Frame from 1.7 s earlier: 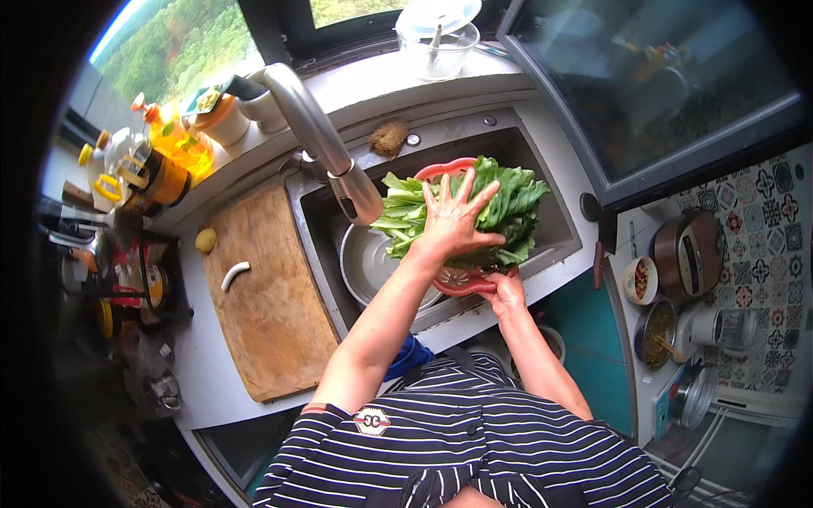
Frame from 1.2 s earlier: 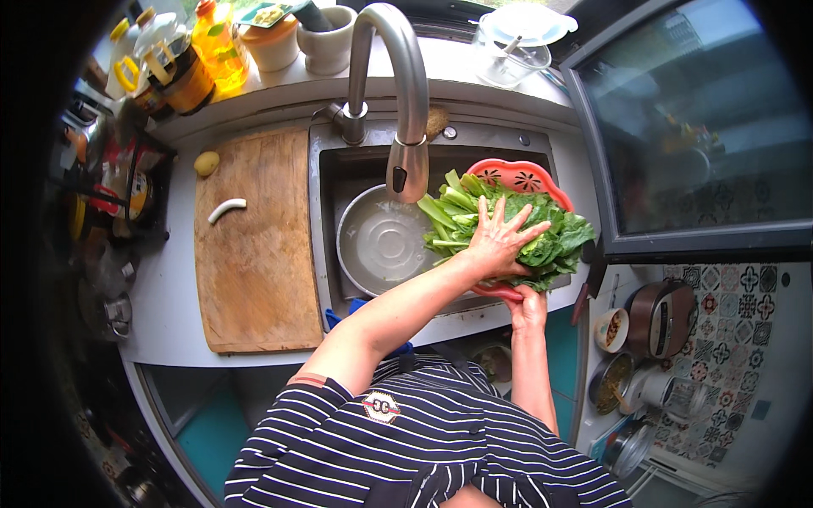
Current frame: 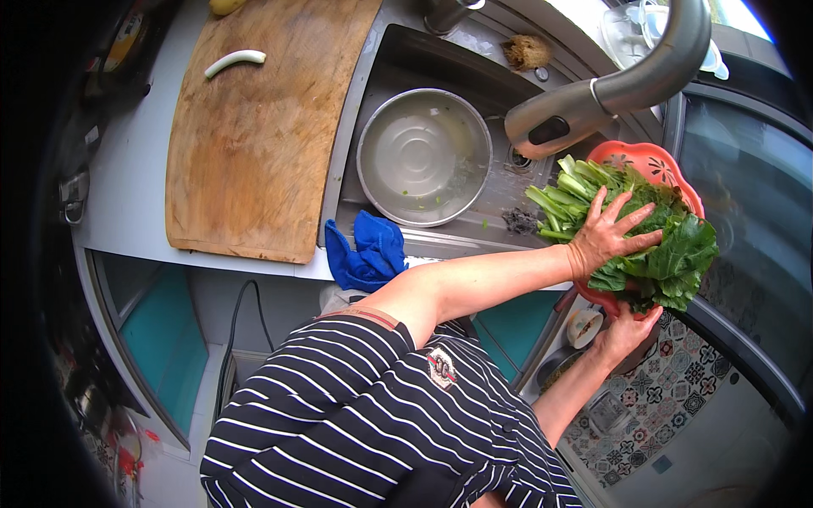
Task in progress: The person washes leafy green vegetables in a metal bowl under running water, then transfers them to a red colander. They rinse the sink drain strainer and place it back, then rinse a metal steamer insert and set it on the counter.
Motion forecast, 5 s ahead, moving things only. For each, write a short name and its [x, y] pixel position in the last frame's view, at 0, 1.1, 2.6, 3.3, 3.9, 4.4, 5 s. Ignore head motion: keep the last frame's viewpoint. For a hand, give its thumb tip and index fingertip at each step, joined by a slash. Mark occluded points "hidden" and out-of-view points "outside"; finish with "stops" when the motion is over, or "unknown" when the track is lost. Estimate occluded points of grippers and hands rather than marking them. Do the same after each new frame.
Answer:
red colander of leafy greens: [631, 229] [635, 228] [639, 237] [634, 222] [604, 208] [530, 201] [545, 193]
left hand: [635, 249]/[660, 236] [639, 248]/[660, 226] [637, 241]/[659, 223] [629, 232]/[649, 211] [585, 226]/[592, 218] [535, 237]/[549, 217] [595, 232]/[614, 199]
right hand: [620, 297]/[656, 287] [628, 297]/[659, 286] [629, 305]/[663, 293] [622, 289]/[657, 280] [586, 273]/[617, 262] [521, 245]/[533, 233] [529, 228]/[527, 215]

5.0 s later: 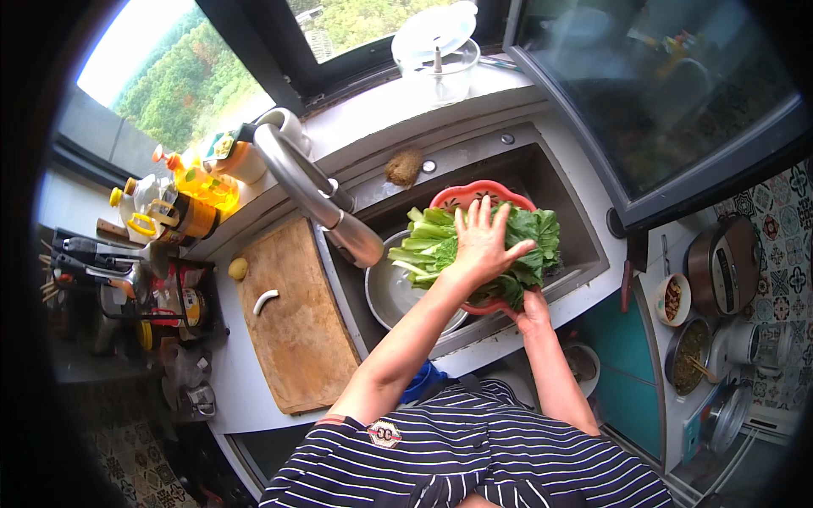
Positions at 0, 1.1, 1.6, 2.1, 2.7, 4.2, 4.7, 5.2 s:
red colander of leafy greens: [484, 246] [488, 253] [536, 254] [592, 309] [585, 305] [582, 310] [578, 324] [575, 328]
left hand: [528, 238]/[513, 202] [505, 236]/[490, 208] [393, 269]/[400, 274] [463, 272]/[468, 272] [443, 240]/[443, 234] [460, 223]/[460, 220] [499, 227]/[505, 222] [512, 256]/[518, 241]
right hand: [514, 275]/[515, 265] [506, 281]/[510, 269] [567, 294]/[569, 284] [611, 358]/[611, 350] [602, 355]/[602, 347] [598, 358]/[596, 350] [591, 368]/[593, 361] [588, 373]/[590, 364]

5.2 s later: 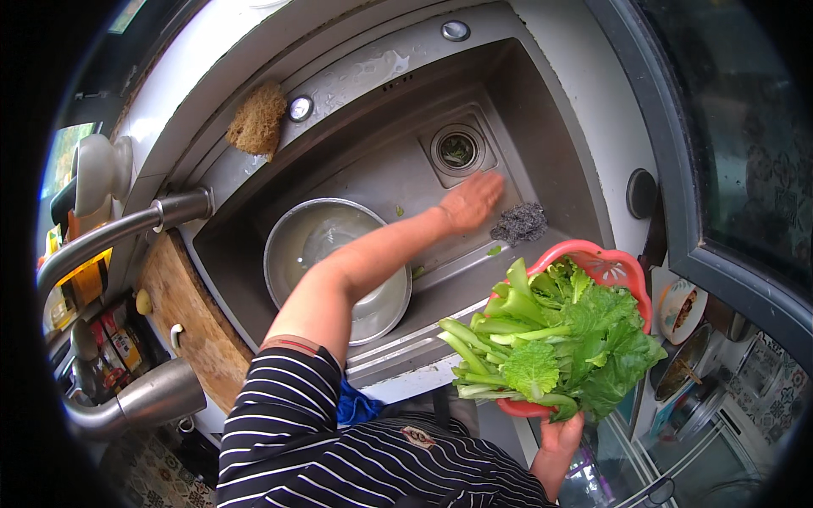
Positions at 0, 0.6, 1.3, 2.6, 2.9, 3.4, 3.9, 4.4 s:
red colander of leafy greens: [563, 331] [570, 334] [563, 336] [564, 319] [561, 321] [558, 333] [559, 313] [552, 314]
small green leaf piece: hidden hidden [459, 155] [459, 152] [459, 152] [385, 193] [316, 238] [340, 266]
left hand: [484, 205]/[494, 182] [443, 165]/[444, 149] [454, 163]/[459, 155] [352, 274]/[348, 265] [392, 224]/[394, 213] [453, 145]/[456, 143] [325, 248]/[323, 240] [334, 280]/[341, 271]
right hand: [569, 401]/[574, 384] [579, 404]/[580, 387] [572, 400]/[575, 389] [581, 390]/[580, 375] [574, 391]/[576, 373] [565, 403]/[574, 383] [577, 386]/[578, 367] [579, 381]/[582, 362]

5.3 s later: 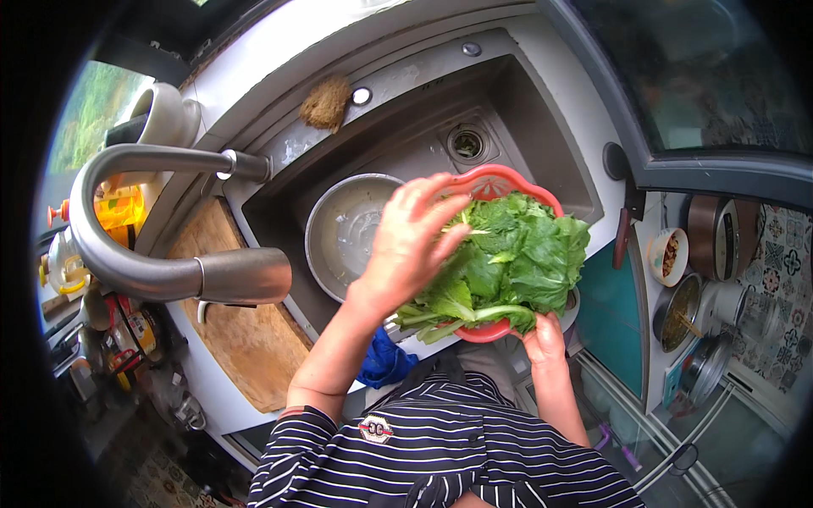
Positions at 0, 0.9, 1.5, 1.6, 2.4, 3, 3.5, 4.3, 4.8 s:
red colander of leafy greens: [499, 254] [533, 83] [532, 59] stops
metal sink drain strainer: [466, 144] [466, 144] [466, 144] [466, 144] [499, 150] [583, 343] [551, 326] [568, 324] [549, 342]
left hand: [458, 225]/[459, 202] [362, 286]/[356, 277] [370, 287]/[364, 276] [369, 288]/[365, 278] [423, 229]/[418, 211] [581, 326]/[583, 333] [518, 306]/[504, 296] [539, 322]/[529, 310] [543, 362]/[541, 311]
right hand: [526, 309]/[526, 289] [566, 136]/[551, 129] [528, 147]/[521, 141] [488, 181]/[484, 176] [513, 159]/[514, 154] [588, 356]/[581, 344] [544, 328]/[562, 322] [558, 333]/[584, 318] [532, 364]/[575, 322]

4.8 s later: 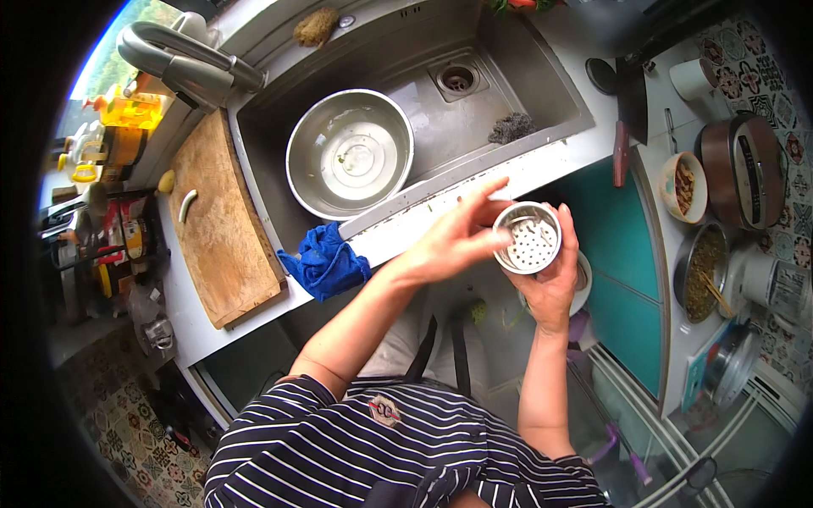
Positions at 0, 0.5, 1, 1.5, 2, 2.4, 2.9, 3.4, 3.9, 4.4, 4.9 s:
metal sink drain strainer: [527, 237] [565, 291] [581, 313] [546, 312] [569, 294] [586, 300] [569, 244] [473, 129] [483, 93] [456, 82] [456, 82]
left hand: [511, 248]/[509, 185] [561, 275]/[565, 261] [557, 283]/[548, 281] [535, 282]/[534, 279] [535, 278]/[542, 276] [536, 288]/[544, 274] [406, 226]/[411, 218] [320, 168]/[316, 172] [330, 190]/[332, 192] [349, 176]/[354, 180] [347, 155]/[366, 151]
right hand: [505, 269]/[560, 210] [545, 316]/[590, 269] [573, 316]/[593, 305] [543, 313]/[552, 306] [563, 292]/[575, 288] [600, 304]/[591, 291] [603, 239]/[574, 222] [480, 120]/[478, 116] [483, 94]/[493, 90] [362, 158]/[359, 160] [349, 167]/[351, 161]

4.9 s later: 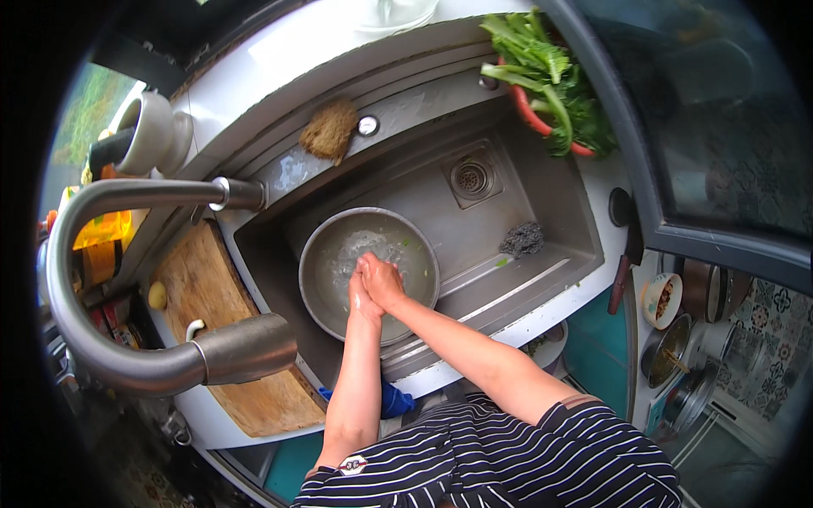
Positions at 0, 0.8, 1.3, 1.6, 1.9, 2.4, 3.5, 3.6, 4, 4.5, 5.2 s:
red colander of leafy greens: [549, 86] [557, 84] [540, 157] [547, 168] [543, 172] [537, 181] [476, 185] stops
left hand: [359, 259]/[379, 256] [347, 310]/[340, 301] [349, 255]/[358, 252] [349, 247]/[346, 240] [414, 255]/[425, 260] [412, 248]/[421, 243] [355, 288]/[353, 280] [353, 290]/[354, 279] [361, 275]/[351, 263] [317, 271]/[343, 263] [353, 266]/[366, 260]
right hand: [361, 271]/[362, 261] [537, 107]/[534, 98] [566, 230]/[559, 218] [574, 237]/[564, 221] [572, 243]/[564, 228] [564, 250]/[553, 237] [479, 230]/[474, 229] [481, 233]/[476, 233] [473, 235]/[469, 237] [360, 265]/[351, 270] [362, 288]/[355, 274]

